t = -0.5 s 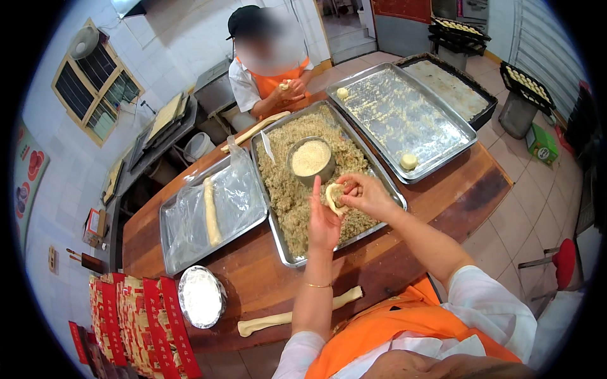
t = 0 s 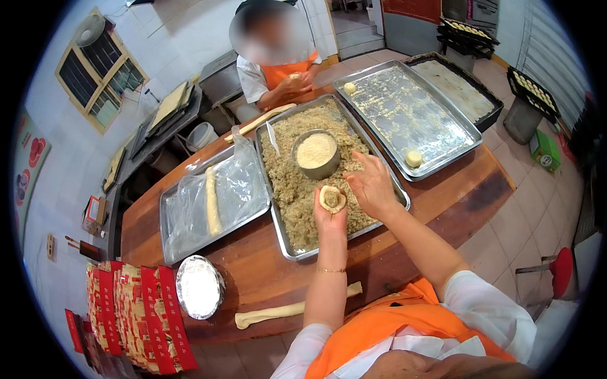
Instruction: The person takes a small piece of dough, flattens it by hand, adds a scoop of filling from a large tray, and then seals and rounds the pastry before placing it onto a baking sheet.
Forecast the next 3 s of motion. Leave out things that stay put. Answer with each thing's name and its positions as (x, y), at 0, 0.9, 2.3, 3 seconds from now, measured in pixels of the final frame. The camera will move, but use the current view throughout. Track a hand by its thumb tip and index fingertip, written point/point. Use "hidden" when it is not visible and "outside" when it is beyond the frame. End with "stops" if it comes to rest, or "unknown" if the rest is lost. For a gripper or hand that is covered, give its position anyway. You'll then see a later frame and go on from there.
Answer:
small dough wrapper with filling: (332, 199) (340, 210) (337, 212) (340, 215)
left hand: (314, 188)/(321, 184) (321, 197)/(332, 194) (324, 201)/(335, 199) (324, 201)/(335, 198)
right hand: (347, 182)/(351, 180) (339, 208)/(329, 190) (339, 217)/(327, 194) (338, 221)/(323, 203)

